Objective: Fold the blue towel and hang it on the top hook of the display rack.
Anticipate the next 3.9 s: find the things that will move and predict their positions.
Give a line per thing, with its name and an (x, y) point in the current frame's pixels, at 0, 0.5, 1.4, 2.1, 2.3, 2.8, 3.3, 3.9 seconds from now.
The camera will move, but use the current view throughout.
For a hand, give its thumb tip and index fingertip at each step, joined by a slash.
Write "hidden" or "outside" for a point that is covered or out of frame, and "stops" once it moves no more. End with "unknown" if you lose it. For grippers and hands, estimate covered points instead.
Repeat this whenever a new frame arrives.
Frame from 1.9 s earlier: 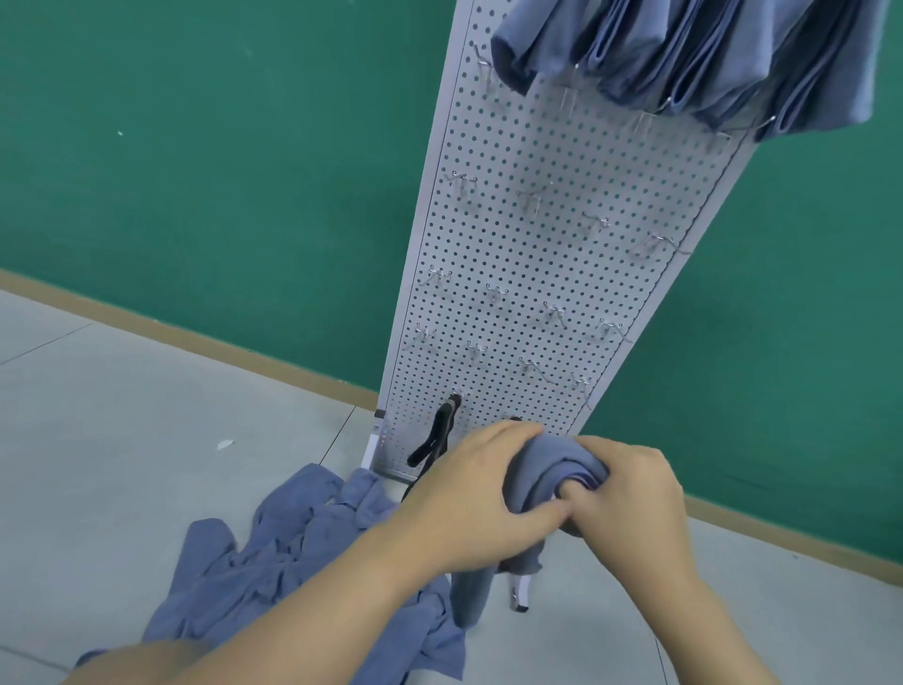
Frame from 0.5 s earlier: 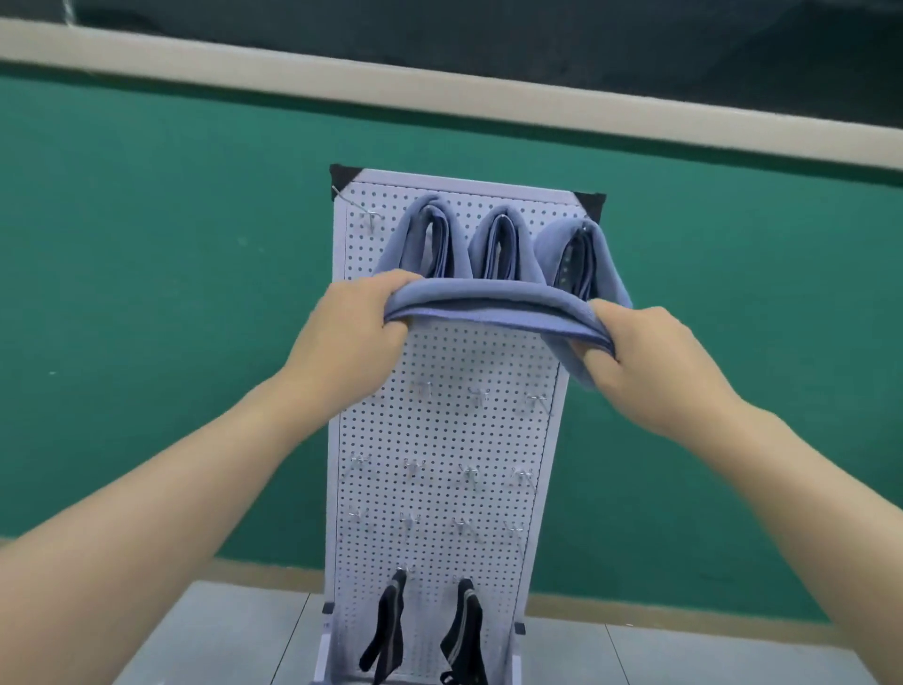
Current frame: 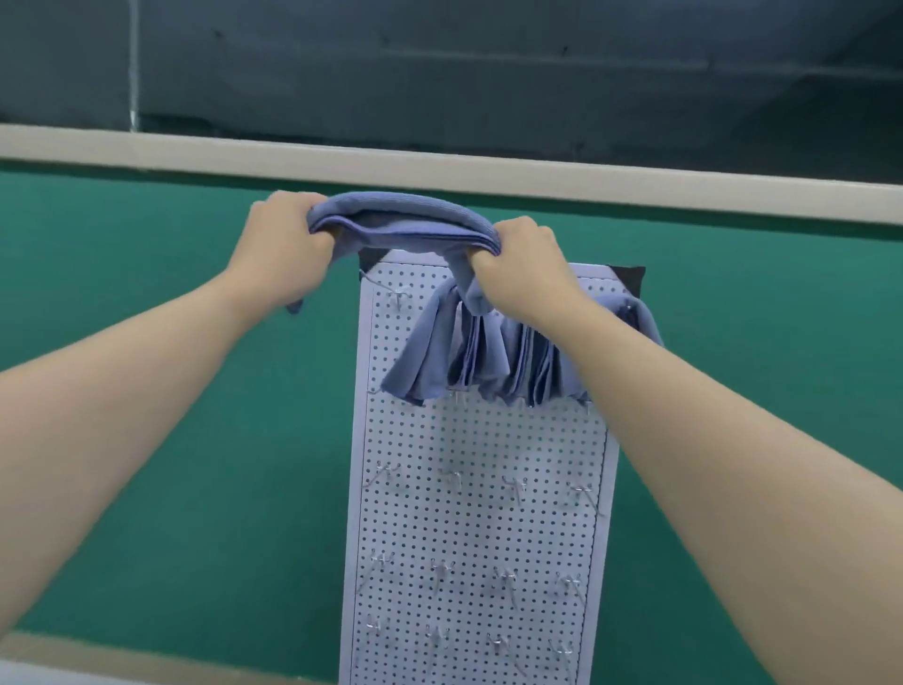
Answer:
blue towel: (405, 222) (346, 241) (371, 306) (369, 333) stops
left hand: (316, 226)/(317, 247) (288, 254)/(297, 266) (334, 341)/(333, 344) (322, 496)/(304, 460) outside/(294, 661) outside outside outside
right hand: (486, 248)/(494, 270) (416, 263)/(412, 258) (400, 345)/(403, 355) (407, 548)/(417, 559) outside outside outside outside

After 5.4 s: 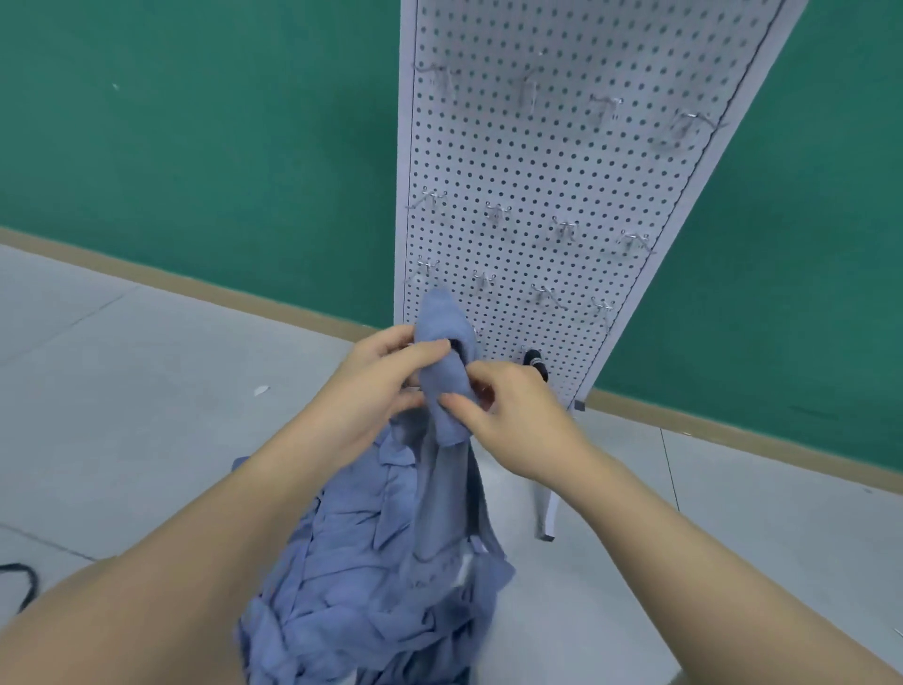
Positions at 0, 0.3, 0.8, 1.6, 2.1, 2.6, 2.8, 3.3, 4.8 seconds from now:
blue towel: (446, 445) (445, 420) (470, 458) (418, 423) (426, 421) (448, 435) (446, 445) (462, 427) (449, 434)
left hand: (442, 350)/(451, 350) (440, 371)/(455, 354) (453, 359)/(467, 361) (394, 297)/(415, 301) (417, 307)/(410, 343) (428, 339)/(443, 356) (429, 355)/(453, 345) (451, 358)/(447, 400) (468, 364)/(461, 369)
right hand: (443, 394)/(481, 414) (486, 364)/(486, 391) (511, 334)/(503, 354) (416, 387)/(439, 408) (479, 322)/(496, 366) (449, 361)/(489, 379) (467, 366)/(484, 384) (502, 338)/(487, 337) (460, 338)/(479, 358)

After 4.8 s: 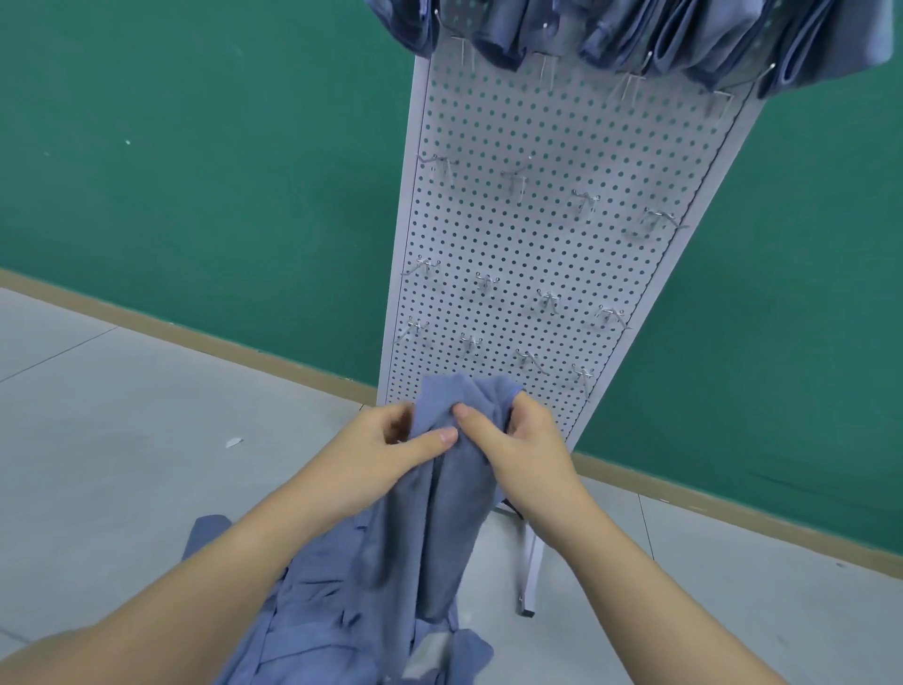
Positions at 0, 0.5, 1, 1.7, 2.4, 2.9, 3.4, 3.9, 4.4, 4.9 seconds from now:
blue towel: (437, 501) (408, 480) (428, 501) (417, 460) (429, 479) (428, 464) (424, 464) (436, 467) (432, 461) (436, 439)
left hand: (460, 430)/(451, 435) (419, 396)/(421, 414) (389, 407)/(394, 413) (350, 362)/(353, 382) (333, 396)/(303, 420) (355, 364)/(371, 379) (350, 378)/(367, 382) (352, 378)/(367, 377) (333, 354)/(335, 372) (338, 349)/(348, 349)
right hand: (454, 405)/(469, 424) (433, 435)/(463, 472) (487, 403)/(492, 431) (559, 401)/(537, 404) (553, 393)/(552, 435) (542, 422)/(525, 403) (565, 404)/(531, 417) (540, 418)/(527, 403) (556, 396)/(544, 433) (572, 399)/(553, 404)

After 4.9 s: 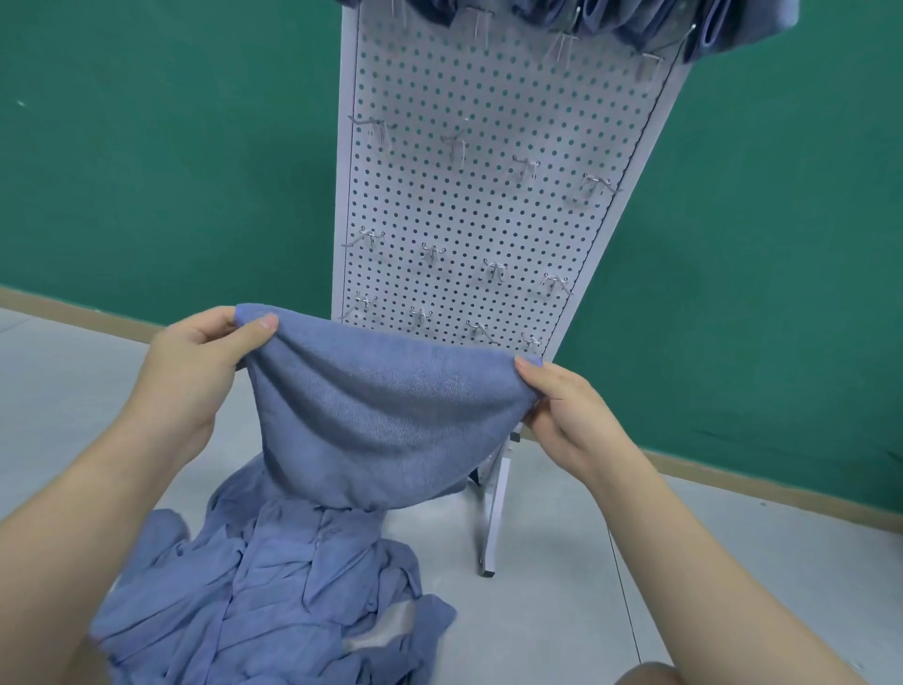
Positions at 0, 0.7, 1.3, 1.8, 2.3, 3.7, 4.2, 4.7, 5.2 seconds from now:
blue towel: (381, 410) (391, 415) (392, 414) (399, 475) (398, 493) (376, 505) (383, 506) (384, 494) (412, 477)
left hand: (271, 322)/(281, 321) (266, 298)/(271, 338) (265, 312)/(245, 308) (311, 395)/(300, 404) (367, 401)/(364, 411) (390, 397)/(403, 382) (390, 403)/(417, 404) (399, 396)/(371, 412) (400, 413)/(337, 437)
right hand: (515, 363)/(498, 369) (548, 334)/(520, 346) (534, 347)/(520, 356) (477, 436)/(490, 446) (431, 416)/(432, 442) (404, 396)/(427, 433) (401, 402)/(410, 442) (409, 390)/(404, 424) (446, 375)/(469, 412)

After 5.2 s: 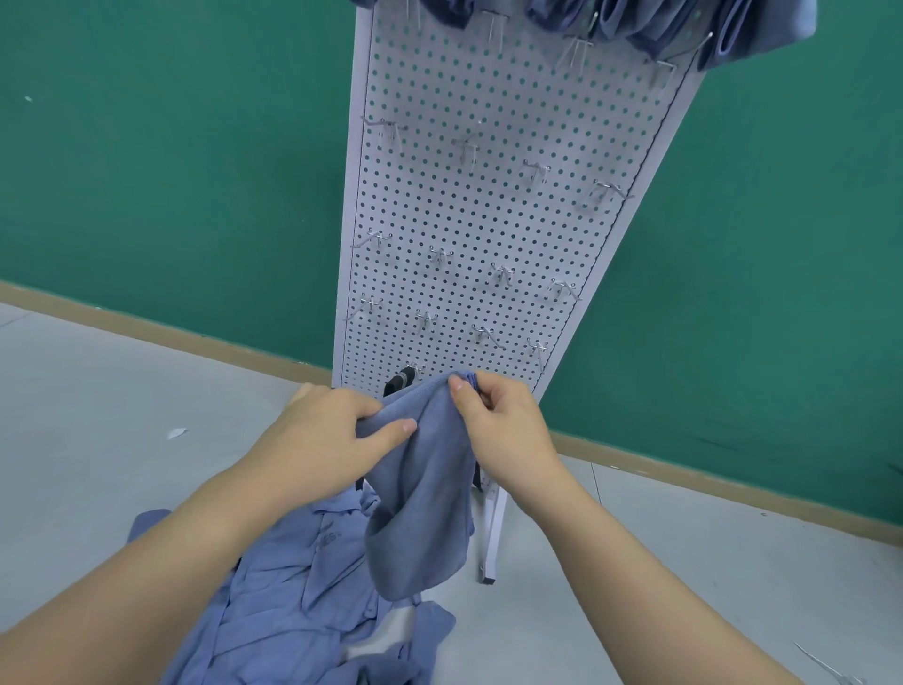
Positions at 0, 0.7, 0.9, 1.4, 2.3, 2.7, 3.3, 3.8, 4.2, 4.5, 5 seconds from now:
blue towel: (420, 483) (433, 495) (424, 486) (391, 483) (387, 431) (361, 420) (387, 437) (396, 416) (406, 425) (397, 425) (403, 453)
left hand: (408, 417)/(344, 440) (389, 411)/(365, 418) (366, 404)/(330, 412) (388, 405)/(400, 379) (371, 358)/(355, 338) (369, 355)/(357, 343) (387, 378)/(364, 398) (402, 395)/(403, 398) (398, 385)/(423, 348) (426, 415)/(420, 351) (435, 429)/(423, 365)
right hand: (456, 379)/(478, 418) (426, 349)/(444, 384) (391, 375)/(417, 393) (414, 372)/(407, 375) (416, 359)/(414, 345) (382, 378)/(373, 386) (413, 359)/(418, 401) (412, 354)/(403, 398) (422, 347)/(382, 368) (391, 378)/(396, 367) (437, 343)/(427, 343)

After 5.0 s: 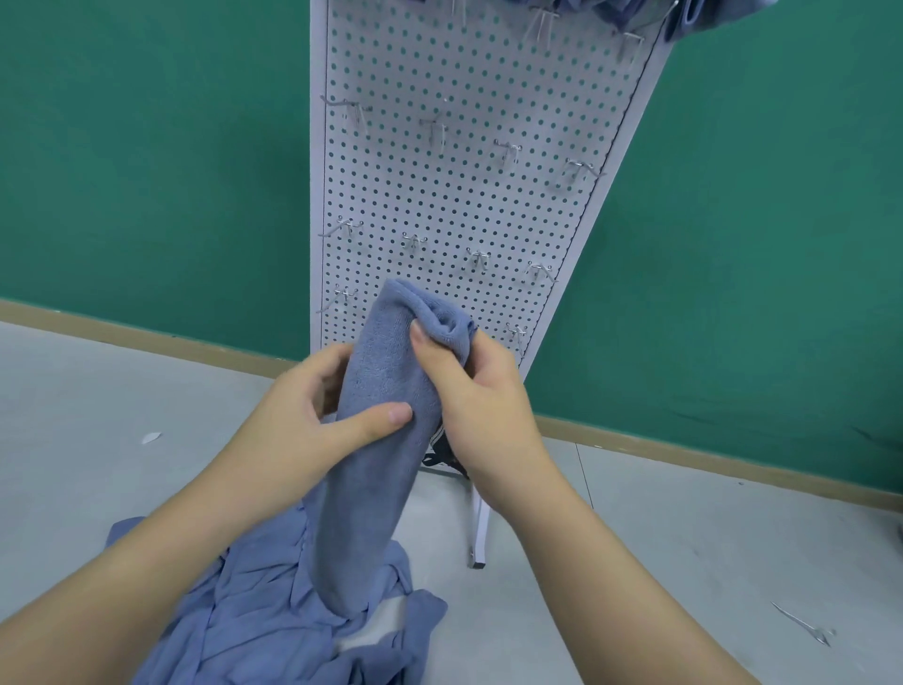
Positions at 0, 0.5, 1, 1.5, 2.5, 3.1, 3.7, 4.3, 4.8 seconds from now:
blue towel: (378, 445) (394, 451) (522, 379) (487, 380) (384, 412) (358, 417) (368, 398) (420, 370) (392, 357)
left hand: (409, 419)/(396, 354) (415, 434)/(410, 418) (474, 489)/(455, 494) (459, 488)/(451, 452) (388, 396)/(406, 392) (373, 382)/(395, 381) (357, 371)/(390, 364) (393, 378)/(389, 375) (368, 337)/(357, 372)
right hand: (408, 330)/(397, 331) (397, 357)/(390, 360) (608, 260)/(588, 268) (551, 277)/(525, 285) (490, 356)/(494, 315) (398, 407)/(383, 340) (417, 355)/(404, 355) (441, 341)/(420, 347) (427, 354)/(398, 343)

